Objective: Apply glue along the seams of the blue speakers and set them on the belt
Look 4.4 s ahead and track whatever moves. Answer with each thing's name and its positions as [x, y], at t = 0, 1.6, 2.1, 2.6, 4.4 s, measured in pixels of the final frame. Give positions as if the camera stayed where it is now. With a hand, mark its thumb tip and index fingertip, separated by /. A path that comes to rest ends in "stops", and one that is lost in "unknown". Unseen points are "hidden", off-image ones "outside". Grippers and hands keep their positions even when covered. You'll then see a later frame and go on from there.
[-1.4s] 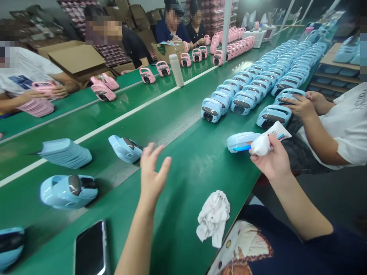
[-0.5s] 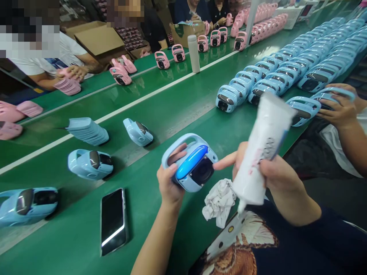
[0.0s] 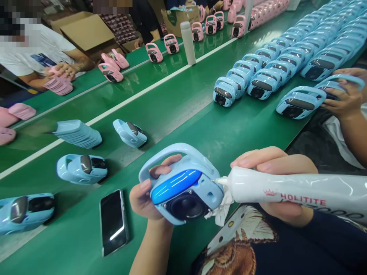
white glue tube: [298, 191] [281, 222] [261, 242] [244, 259] [275, 160]
light blue speaker with handle: [181, 186] [182, 176] [191, 167] [190, 167] [140, 124]
left hand: [148, 177]/[167, 173] [133, 180]/[159, 158] [171, 182]/[166, 163] [150, 180]/[161, 161] [158, 125]/[145, 118]
right hand: [293, 218]/[264, 170] [311, 254]/[297, 207] unknown

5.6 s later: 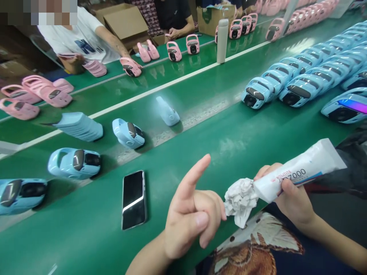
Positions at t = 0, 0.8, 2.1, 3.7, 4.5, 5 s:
white glue tube: [298, 171] [298, 173] [300, 171] outside outside hidden
light blue speaker with handle: [346, 106] [346, 106] [346, 106] [303, 128] [220, 169] [211, 176]
crumpled white cloth: [241, 200] [240, 201] [240, 199] [254, 199] stops
left hand: [207, 213]/[211, 157] [217, 227]/[223, 182] [222, 214]/[225, 173] [246, 175]/[246, 161] [215, 164]/[222, 155] [194, 163]/[206, 159]
right hand: [285, 179]/[266, 180] [286, 181]/[269, 182] [289, 180]/[272, 180] outside/[348, 119] outside/[321, 202] unknown

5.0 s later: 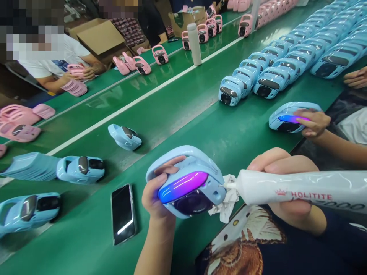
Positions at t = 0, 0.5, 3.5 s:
left hand: [160, 175]/[172, 170] [164, 175]/[173, 177] [183, 180]/[186, 162]

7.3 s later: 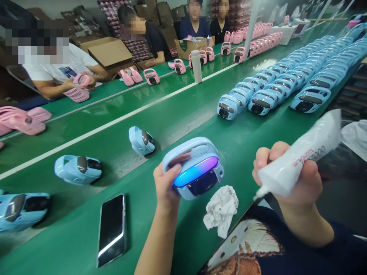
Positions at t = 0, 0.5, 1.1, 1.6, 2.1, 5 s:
white glue tube: [299, 157] [307, 194] [309, 208] hidden hidden hidden
light blue speaker with handle: [193, 168] [190, 180] [191, 182] [187, 180] [191, 168] [155, 130]
left hand: [177, 168]/[186, 158] [165, 166]/[180, 166] [163, 164]/[179, 166] [161, 158]/[175, 167] [166, 161]/[177, 149] [165, 132]/[158, 126]
right hand: [313, 167]/[274, 164] [315, 220]/[279, 176] [335, 239]/[303, 208] unknown

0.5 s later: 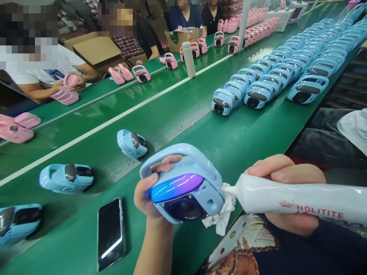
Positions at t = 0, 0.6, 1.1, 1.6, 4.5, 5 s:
white glue tube: [301, 202] [302, 220] hidden hidden hidden hidden
light blue speaker with handle: [182, 184] [183, 186] [179, 185] [181, 173] [146, 131] [141, 137]
left hand: [153, 172]/[169, 171] [150, 171]/[168, 171] [147, 165]/[164, 172] [153, 167]/[165, 153] [157, 133]/[150, 127] [179, 180]/[180, 176]
right hand: [309, 230]/[271, 181] [331, 259]/[296, 220] unknown

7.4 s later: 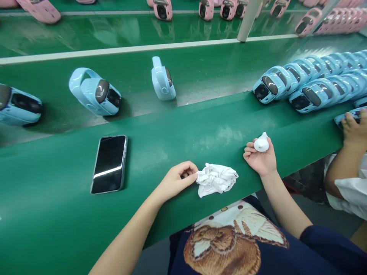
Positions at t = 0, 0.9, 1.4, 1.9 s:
white glue tube: [261, 143] [271, 151] [238, 171] [242, 165]
crumpled white cloth: [216, 179] [213, 171] [204, 167] [205, 168]
right hand: [267, 136]/[259, 143] [276, 152]/[258, 155] [205, 175]/[211, 174] [210, 172]/[212, 168]

